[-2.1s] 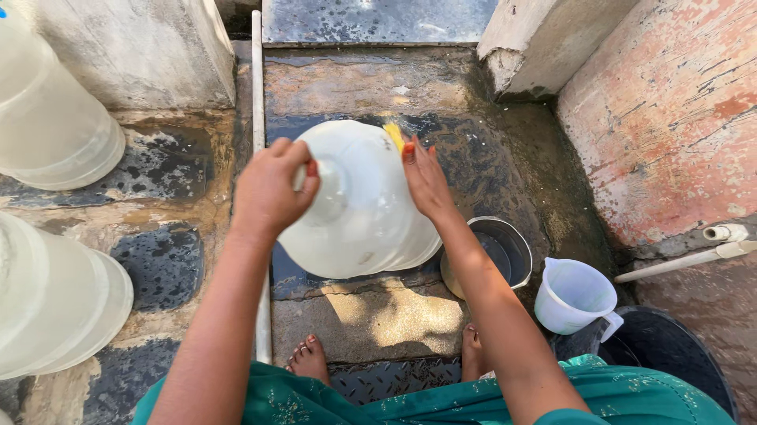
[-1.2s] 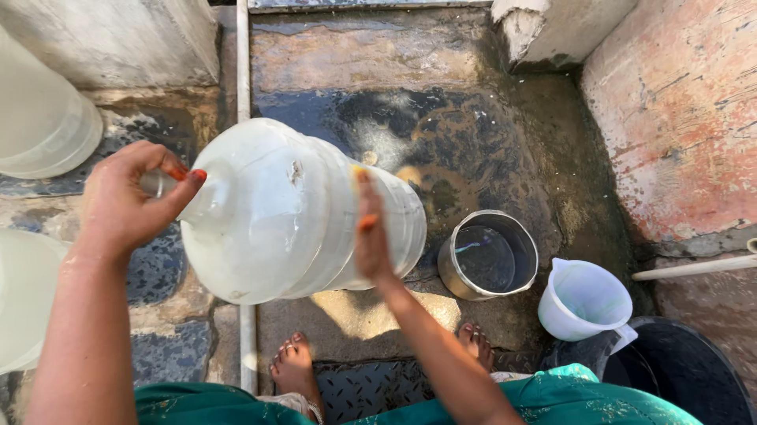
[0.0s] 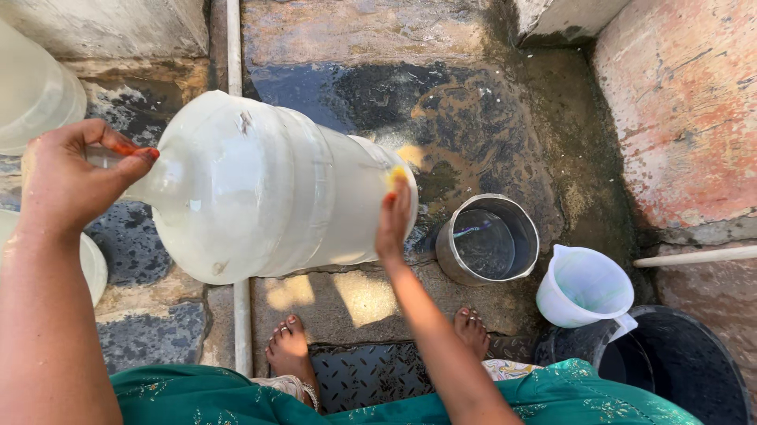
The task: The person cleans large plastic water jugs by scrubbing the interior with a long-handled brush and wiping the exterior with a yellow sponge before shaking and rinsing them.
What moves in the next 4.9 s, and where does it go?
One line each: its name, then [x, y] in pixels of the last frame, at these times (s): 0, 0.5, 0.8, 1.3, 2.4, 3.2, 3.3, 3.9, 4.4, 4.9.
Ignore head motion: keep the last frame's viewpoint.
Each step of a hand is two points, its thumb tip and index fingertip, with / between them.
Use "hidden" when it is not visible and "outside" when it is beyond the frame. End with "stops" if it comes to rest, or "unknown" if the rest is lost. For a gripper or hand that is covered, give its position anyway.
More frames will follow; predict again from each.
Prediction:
large translucent plastic water jug: [279, 191] [268, 187] [275, 187] [269, 192] [280, 203] [283, 183] [284, 174] [281, 177] [266, 186] [266, 193]
yellow sponge: [396, 179] [404, 185] [302, 201] [325, 152] [334, 121] [404, 204] [375, 174] [368, 164] [362, 156] [413, 210]
left hand: [149, 160]/[123, 164] [135, 156]/[111, 158] [144, 153]/[118, 158] [155, 153]/[131, 152] [225, 154]/[206, 146] [194, 142]/[164, 137] [187, 142]/[157, 137] [151, 149]/[127, 146] [122, 155]/[103, 159] [120, 157]/[99, 155]
right hand: [391, 193]/[395, 172] [389, 201]/[401, 174] [311, 273]/[317, 202] [358, 153]/[324, 127] [321, 145]/[344, 98] [404, 209]/[415, 187] [372, 221]/[381, 176] [439, 217]/[398, 220] [372, 185]/[367, 151] [442, 193]/[395, 194]

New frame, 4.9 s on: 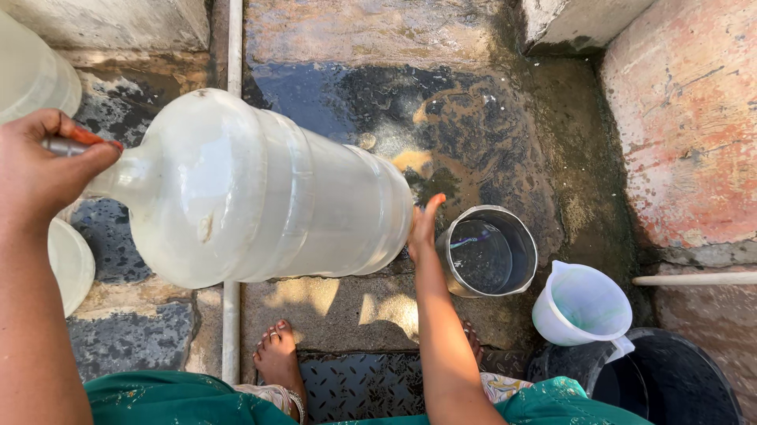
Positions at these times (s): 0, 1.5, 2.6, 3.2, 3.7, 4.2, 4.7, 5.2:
large translucent plastic water jug: [263, 195] [262, 193] [280, 192] [290, 200] [287, 184] [284, 184] [272, 187] [271, 179]
yellow sponge: [414, 215] [367, 158] [273, 209] [229, 245] [282, 268] [278, 264] [388, 204] [402, 181]
left hand: [112, 155]/[90, 153] [124, 160]/[92, 153] [176, 138]/[128, 129] [197, 145]/[156, 134] [175, 132]/[136, 132] [161, 128]/[122, 126] [135, 145]/[107, 134] [121, 141]/[93, 138]
right hand: [444, 199]/[396, 197] [380, 156]/[369, 147] [226, 276]/[248, 206] [212, 316]/[205, 252] [233, 342]/[283, 271] [232, 326]/[279, 263] [362, 226]/[396, 189] [397, 196]/[410, 169]

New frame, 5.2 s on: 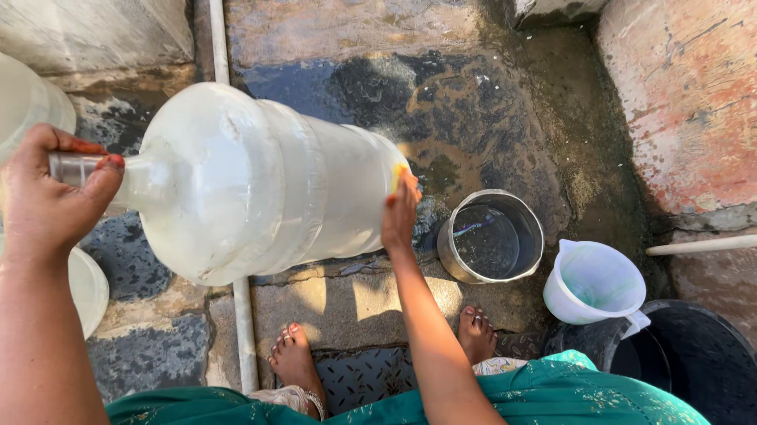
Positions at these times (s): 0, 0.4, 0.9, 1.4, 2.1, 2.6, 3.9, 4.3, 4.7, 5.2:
large translucent plastic water jug: [265, 187] [266, 191] [256, 197] [255, 188] [253, 194] [260, 191] [278, 199] [277, 200] stops
yellow sponge: [397, 177] [307, 163] [350, 159] [379, 157] [384, 158] [388, 158] [304, 129] [284, 161] [260, 189] [209, 265]
left hand: [115, 162]/[89, 162] [112, 167]/[82, 164] [91, 174]/[66, 179] [87, 154]/[62, 151] [97, 167]/[86, 170] [103, 162]/[89, 168] [141, 154]/[117, 153] [150, 156]/[129, 153] [171, 156]/[147, 158] [158, 153]/[146, 157]
right hand: [392, 193]/[405, 165] [303, 234]/[310, 166] [433, 187]/[381, 197] [365, 171]/[374, 150] [438, 196]/[383, 200] [393, 177]/[381, 159] [326, 149]/[313, 120] [261, 237]/[287, 155] [196, 277]/[244, 185] [192, 350]/[183, 278]

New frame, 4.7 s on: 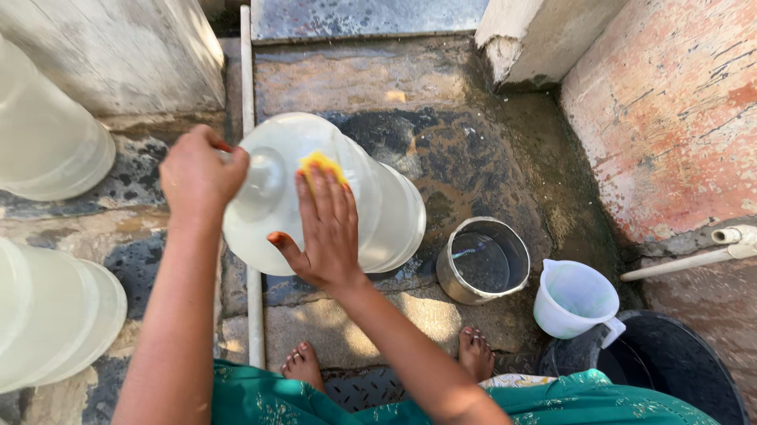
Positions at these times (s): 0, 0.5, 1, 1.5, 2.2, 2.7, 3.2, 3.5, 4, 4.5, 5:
large translucent plastic water jug: [322, 197] [322, 197] [328, 189] [329, 187] [325, 186] [309, 194] [300, 196] [289, 206] [278, 210] [278, 211] [294, 202]
yellow sponge: [322, 170] [264, 239] [369, 197] [344, 227] [386, 191] [346, 177] [392, 199] [411, 208] [346, 180] [364, 182] [381, 183]
left hand: [240, 154]/[221, 155] [235, 148]/[224, 152] [247, 142]/[233, 146] [237, 141]/[226, 144] [239, 143]/[229, 147] [193, 150]/[192, 157] [179, 153]/[174, 157] [169, 157]/[158, 163] [144, 166]/[129, 166] [139, 165]/[124, 171] [193, 165]/[149, 148]
right hand: [271, 232]/[307, 169] [242, 312]/[245, 246] [332, 271]/[364, 211] [304, 288]/[341, 228] [366, 232]/[391, 192] [349, 235]/[353, 183] [437, 221]/[398, 227] [430, 208]/[405, 207] [338, 218]/[353, 187] [437, 229]/[388, 232] [381, 202]/[381, 183]

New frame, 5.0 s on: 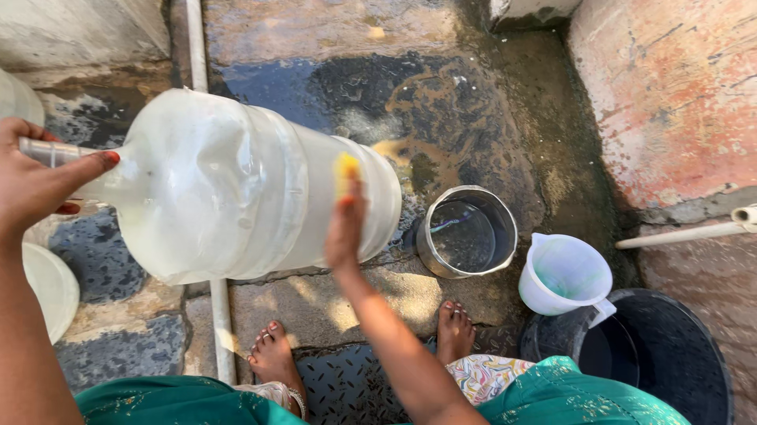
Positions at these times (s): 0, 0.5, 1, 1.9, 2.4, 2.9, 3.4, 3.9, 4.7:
large translucent plastic water jug: [251, 191] [260, 190] [259, 202] [268, 216] [266, 222] [264, 210] [277, 190] [268, 190] [253, 192]
yellow sponge: [347, 172] [370, 170] [259, 113] [265, 213] [209, 244] [288, 238] [327, 216] [382, 176] [355, 172]
left hand: [110, 159]/[50, 141] [119, 154]/[73, 139] [130, 150]/[106, 151] [162, 159]/[142, 159] [169, 162]/[149, 163] [156, 160]/[141, 159] [153, 142]/[135, 142] [109, 149]/[93, 157] [69, 157]/[59, 159]
right hand: [344, 199]/[349, 169] [352, 197]/[372, 165] [287, 140]/[271, 112] [209, 299]/[217, 207] [162, 348]/[158, 255] [266, 315]/[292, 245] [301, 286]/[326, 218] [382, 183]/[379, 167] [431, 215]/[384, 209]

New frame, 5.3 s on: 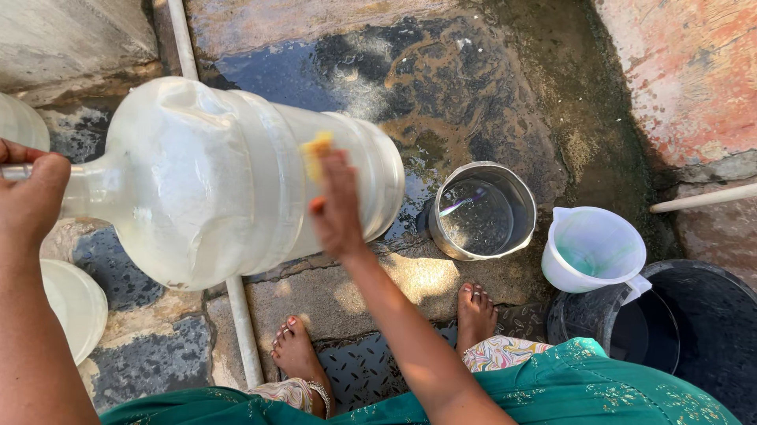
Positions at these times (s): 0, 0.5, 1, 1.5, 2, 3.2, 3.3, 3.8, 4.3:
large translucent plastic water jug: [246, 184] [243, 186] [240, 191] [244, 188] [251, 194] [252, 200] [250, 199] [253, 198] [253, 215]
yellow sponge: [316, 155] [364, 162] [399, 168] [376, 165] [376, 170] [229, 166] [227, 183] [237, 230] [258, 249]
left hand: [53, 172]/[48, 172] [46, 167]/[39, 167] [47, 173]/[52, 179] [49, 175]/[33, 176] [52, 177]/[40, 190] [106, 171]/[76, 172] [103, 168]/[72, 173] [101, 169]/[76, 173] [129, 161]/[101, 160]
right hand: [324, 195]/[327, 148] [425, 192]/[388, 193] [414, 172]/[398, 152] [357, 187]/[377, 150] [381, 182]/[380, 160] [223, 249]/[255, 143] [205, 276]/[245, 163] [211, 305]/[256, 204] [188, 344]/[208, 242]

